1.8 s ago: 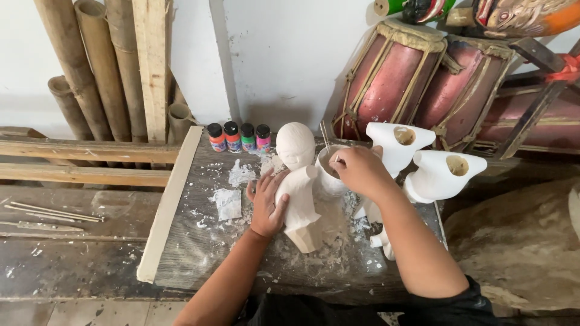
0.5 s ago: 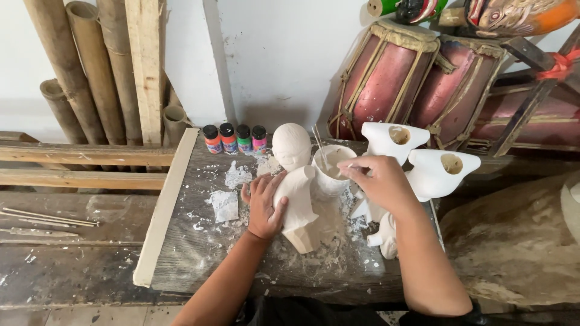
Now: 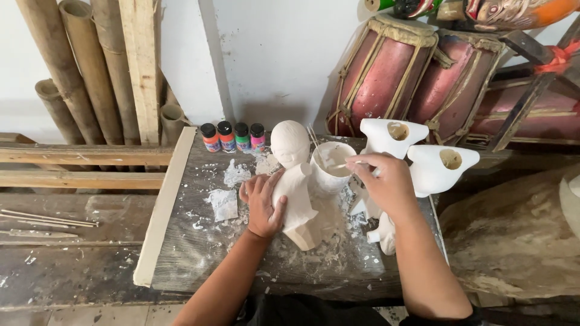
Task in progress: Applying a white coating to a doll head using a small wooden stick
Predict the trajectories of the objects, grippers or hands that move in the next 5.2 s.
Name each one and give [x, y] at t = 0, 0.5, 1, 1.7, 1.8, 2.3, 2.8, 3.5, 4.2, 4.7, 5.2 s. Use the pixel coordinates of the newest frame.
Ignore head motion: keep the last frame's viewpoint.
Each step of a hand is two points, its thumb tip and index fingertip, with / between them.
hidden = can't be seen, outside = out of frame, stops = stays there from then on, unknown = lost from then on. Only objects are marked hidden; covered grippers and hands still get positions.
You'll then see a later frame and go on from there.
thin white-coated wooden stick: [350, 164] [362, 165] [352, 194] [335, 204] [342, 200] [347, 198] [344, 201] [326, 206] stops
left hand: [287, 198]/[282, 170] [286, 199]/[272, 170] [283, 198]/[277, 173] [276, 198]/[279, 171] [275, 199]/[278, 172] [277, 198]/[278, 171] [276, 199]/[278, 171] stops
right hand: [353, 166]/[348, 159] [391, 162]/[385, 163] [382, 182]/[377, 181] [358, 194]/[359, 190] [367, 192]/[367, 187] [372, 192]/[371, 188] [370, 192]/[369, 187] [335, 199]/[336, 199] stops

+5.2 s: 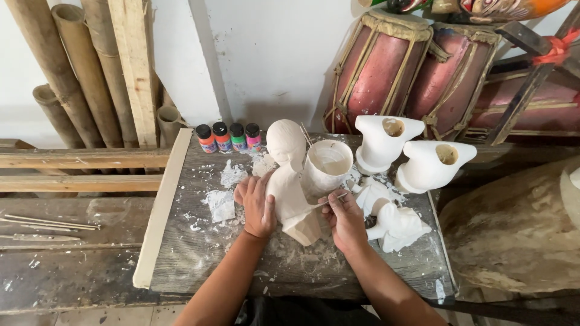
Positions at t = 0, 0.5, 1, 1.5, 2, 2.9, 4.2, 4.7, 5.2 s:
thin white-coated wooden stick: [324, 203] [324, 204] [328, 200] [346, 198] [341, 203] [343, 202] [346, 198] [346, 200] [341, 203]
right hand: [332, 195]/[334, 196] [332, 195]/[335, 196] [333, 191]/[336, 193] [360, 188]/[363, 192] [354, 197]/[359, 202] [360, 195]/[363, 200] [364, 191]/[367, 194] [363, 192]/[367, 195] [360, 194]/[363, 197]

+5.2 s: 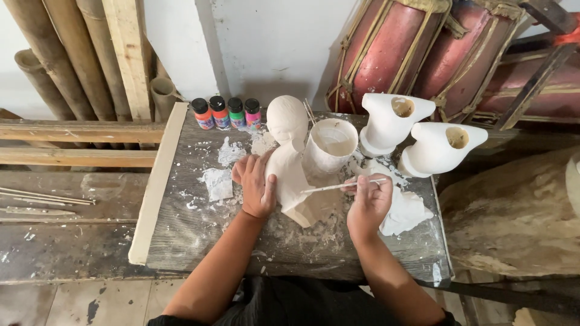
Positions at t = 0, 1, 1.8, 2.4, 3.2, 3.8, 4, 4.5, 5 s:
right hand: [363, 177]/[366, 180] [351, 183]/[357, 187] [354, 180]/[359, 184] [360, 182]/[365, 185] [364, 175]/[366, 180] [364, 175]/[369, 179] [360, 174]/[364, 178] [370, 174]/[374, 177] [369, 175]/[372, 179]

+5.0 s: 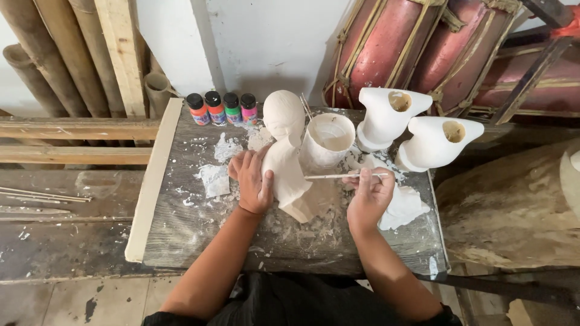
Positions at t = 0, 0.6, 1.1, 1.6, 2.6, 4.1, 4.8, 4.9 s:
thin white-coated wooden stick: [346, 176] [345, 173] [341, 177] [336, 169] [330, 169] [321, 186] [337, 176] [329, 183]
carved doll torso with bare wooden base: [286, 178] [287, 178] [282, 179] [279, 181] [279, 188] stops
left hand: [271, 175]/[272, 145] [270, 175]/[270, 144] [253, 175]/[265, 156] [241, 156]/[256, 165] [231, 160]/[268, 165] [240, 160]/[269, 164] stops
right hand: [366, 170]/[369, 173] [363, 170]/[366, 173] [359, 173]/[363, 170] [360, 171]/[348, 168] [357, 163]/[346, 167] [330, 184]/[319, 189] [356, 177]/[341, 179] [341, 182]/[328, 188]

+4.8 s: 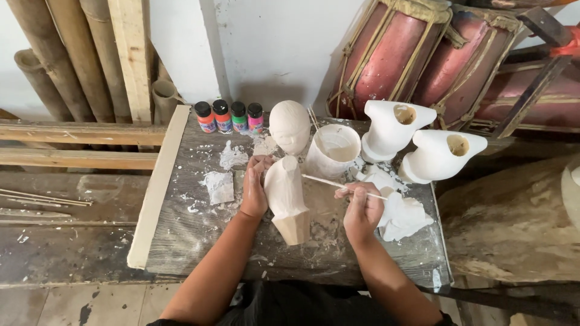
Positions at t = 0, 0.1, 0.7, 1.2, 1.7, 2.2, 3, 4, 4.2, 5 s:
thin white-coated wooden stick: [343, 187] [334, 193] [334, 189] [341, 188] [333, 194] [338, 205] [335, 145] [335, 141] [330, 143] [330, 140]
right hand: [362, 187]/[346, 189] [347, 193]/[333, 198] [347, 189]/[335, 194] [358, 192]/[342, 192] [346, 197]/[330, 197] [356, 221]/[356, 206] [331, 150]/[329, 151] [332, 145]/[330, 148] [328, 145]/[328, 153] [328, 143]/[326, 148]

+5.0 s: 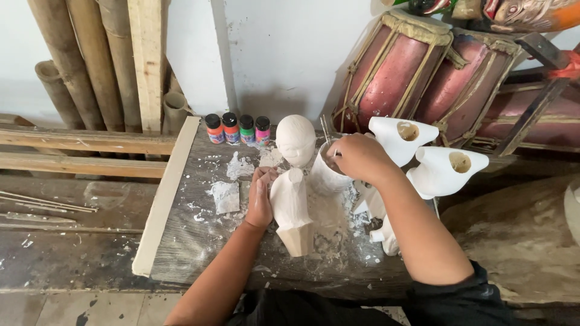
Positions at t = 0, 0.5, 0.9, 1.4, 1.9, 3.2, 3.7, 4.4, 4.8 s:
thin white-coated wooden stick: [336, 153] [360, 153] [389, 140] [394, 146] [359, 164] [370, 165] [334, 206] [323, 208] [331, 210]
right hand: [334, 156]/[332, 160] [366, 147]/[366, 139] [401, 133]/[404, 127] [405, 141]/[413, 137] [364, 163]/[363, 159] [390, 170]/[386, 164] [346, 214]/[339, 212] [335, 215]/[330, 216] [343, 214]/[339, 215]

